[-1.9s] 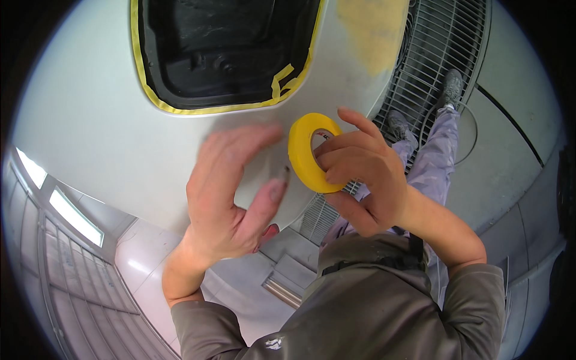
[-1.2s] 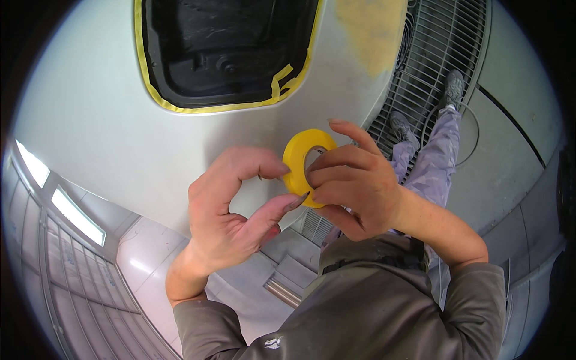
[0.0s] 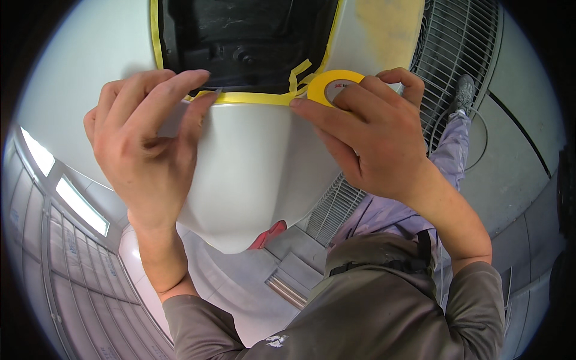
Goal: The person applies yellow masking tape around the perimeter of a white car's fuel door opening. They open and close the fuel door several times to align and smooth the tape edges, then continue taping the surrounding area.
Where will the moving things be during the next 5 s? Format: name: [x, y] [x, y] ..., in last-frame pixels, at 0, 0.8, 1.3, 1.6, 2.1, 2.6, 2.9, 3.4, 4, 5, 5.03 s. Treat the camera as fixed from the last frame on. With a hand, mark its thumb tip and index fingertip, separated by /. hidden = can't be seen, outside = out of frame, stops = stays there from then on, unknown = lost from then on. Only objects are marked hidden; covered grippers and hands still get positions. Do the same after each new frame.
yellow masking tape roll: [337, 93] [334, 85] [334, 81] [331, 81] [358, 69] [366, 73] [370, 56] [367, 57] [360, 51] [349, 45] [349, 45]
left hand: [198, 102]/[190, 88] [231, 133]/[239, 104] [257, 131]/[263, 101] [258, 130]/[264, 103] [267, 128]/[265, 103] [274, 125]/[270, 98] [273, 124]/[269, 95] [275, 123]/[267, 93] [287, 122]/[284, 91] [303, 121]/[294, 88] [303, 120]/[296, 87]
right hand: [324, 123]/[297, 106] [320, 115]/[295, 100] [320, 112]/[294, 97] [316, 113]/[291, 99] [335, 97]/[332, 70] [336, 80]/[338, 73] [329, 75]/[338, 68] [324, 83]/[341, 81] [321, 80]/[331, 72] [322, 76]/[320, 72] [321, 77]/[320, 73]

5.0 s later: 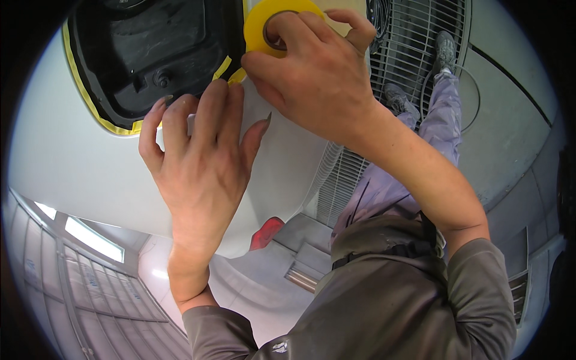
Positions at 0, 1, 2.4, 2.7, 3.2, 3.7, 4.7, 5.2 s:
yellow masking tape roll: [280, 29] [323, 62] [283, 58] [288, 58] [279, 66] [299, 45] [294, 43] [278, 43]
left hand: [252, 123]/[232, 93] [251, 126]/[235, 96] [236, 142]/[220, 114] [236, 148]/[215, 118] [232, 172]/[209, 145] [230, 177]/[214, 149] [241, 179]/[231, 154] [248, 179]/[239, 153]
right hand: [260, 73]/[255, 69] [295, 105]/[269, 84] [283, 119]/[232, 100] [283, 119]/[231, 101] [276, 134]/[224, 120] [287, 116]/[239, 101] [294, 117]/[245, 102] [285, 123]/[238, 109]

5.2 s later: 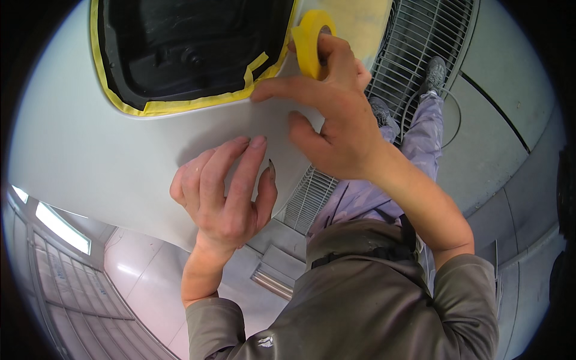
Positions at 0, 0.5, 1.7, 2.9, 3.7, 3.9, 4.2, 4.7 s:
yellow masking tape roll: [314, 43] [305, 43] outside hidden [355, 64] [404, 19] outside hidden
left hand: [255, 169]/[257, 141] [259, 168]/[265, 139] [295, 135]/[288, 90] [403, 158]/[389, 75] [226, 154]/[173, 153] [215, 145]/[151, 159] [224, 146]/[154, 164] [250, 182]/[179, 187]
right hand: [301, 119]/[262, 96] [294, 121]/[250, 100] [339, 51]/[292, 42] unknown

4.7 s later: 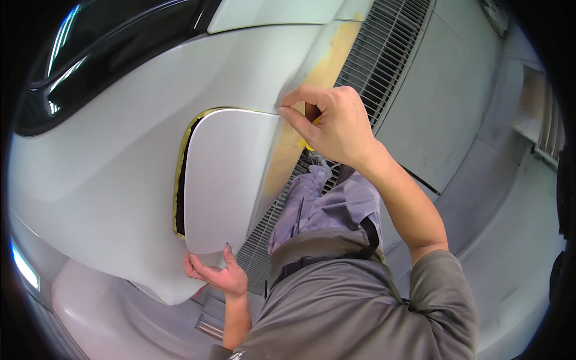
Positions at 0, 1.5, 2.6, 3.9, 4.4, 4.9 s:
yellow masking tape roll: [311, 139] [285, 138] hidden hidden hidden hidden
white fuel door with black inner panel: [229, 178] [212, 195] [318, 144] stops
left hand: [223, 247]/[188, 248] [239, 265]/[219, 264] [262, 107]/[245, 117] [249, 109]/[244, 114] [244, 108]/[238, 110] [231, 119]/[229, 123]
right hand: [284, 113]/[287, 109] [254, 119]/[253, 113] [290, 61]/[291, 52] [306, 54]/[299, 46] [320, 60]/[310, 50] [336, 64]/[324, 53]

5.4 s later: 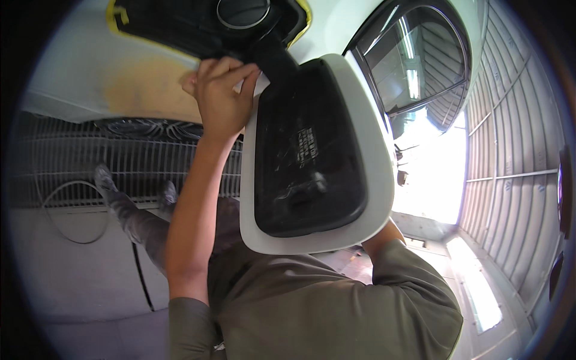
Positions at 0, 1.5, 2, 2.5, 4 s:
white fuel door with black inner panel: [315, 155] [315, 155] [315, 155] [315, 155] [200, 23]
left hand: [255, 73]/[255, 69] [267, 60]/[262, 59] [269, 59]/[270, 57] [269, 59]/[271, 56] [145, 36]/[172, 9]
right hand: [279, 151]/[279, 135] [248, 169]/[261, 157] [246, 168]/[259, 156] [245, 168]/[253, 148] [166, 79]/[180, 70]

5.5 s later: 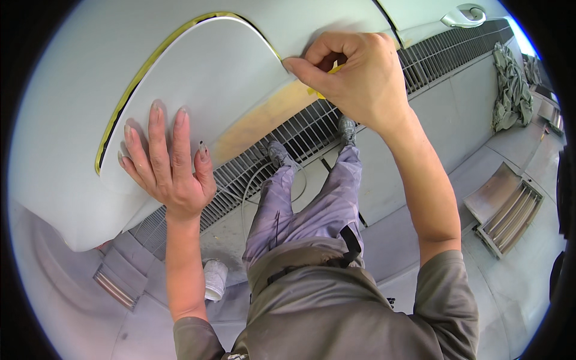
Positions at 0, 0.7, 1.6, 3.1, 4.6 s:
yellow masking tape roll: [328, 81] [324, 82] [313, 87] [292, 130] [307, 163]
white fuel door with black inner panel: [191, 97] [188, 99] [189, 96] [194, 111] [189, 86]
left hand: [197, 147]/[179, 111] [195, 146]/[178, 108] [195, 146]/[178, 110] [204, 149]/[200, 121] [253, 164]/[243, 155]
right hand: [293, 65]/[315, 68] [287, 57]/[311, 59] [286, 61]/[307, 62] [277, 133]/[233, 123] [292, 152]/[259, 126]

